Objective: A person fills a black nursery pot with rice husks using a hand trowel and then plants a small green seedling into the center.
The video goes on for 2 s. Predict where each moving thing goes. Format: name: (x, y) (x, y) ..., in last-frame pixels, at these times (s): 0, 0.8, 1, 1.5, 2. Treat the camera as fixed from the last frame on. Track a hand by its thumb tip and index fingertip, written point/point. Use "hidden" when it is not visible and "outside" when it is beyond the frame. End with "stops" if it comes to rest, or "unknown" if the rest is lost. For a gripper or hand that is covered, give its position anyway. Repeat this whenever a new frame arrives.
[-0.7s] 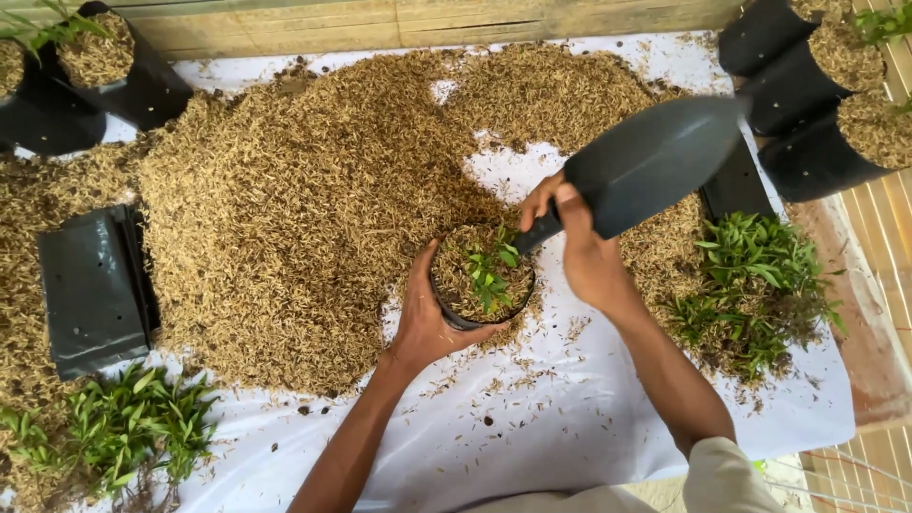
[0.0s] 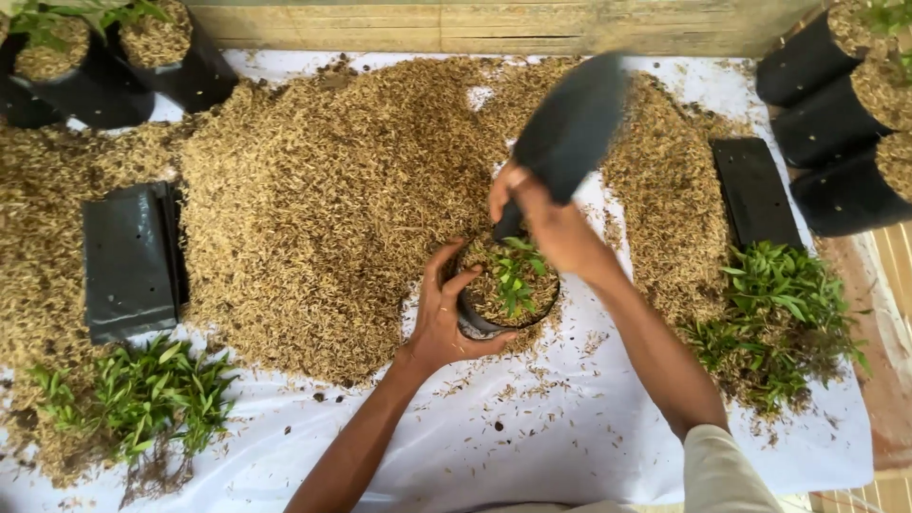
black hand trowel: (559, 140) (731, 158) (659, 225) (607, 286) (774, 277)
black nursery pot with seedling: (506, 284) (486, 283) (487, 286) (512, 273) outside
left hand: (517, 334)/(481, 267) (514, 335)/(432, 254) (511, 326)/(435, 259) (544, 305)/(485, 234) outside
right hand: (527, 165)/(508, 202) (660, 166)/(620, 197) (629, 250)/(617, 264) (594, 313)/(616, 273) (875, 258)/outside

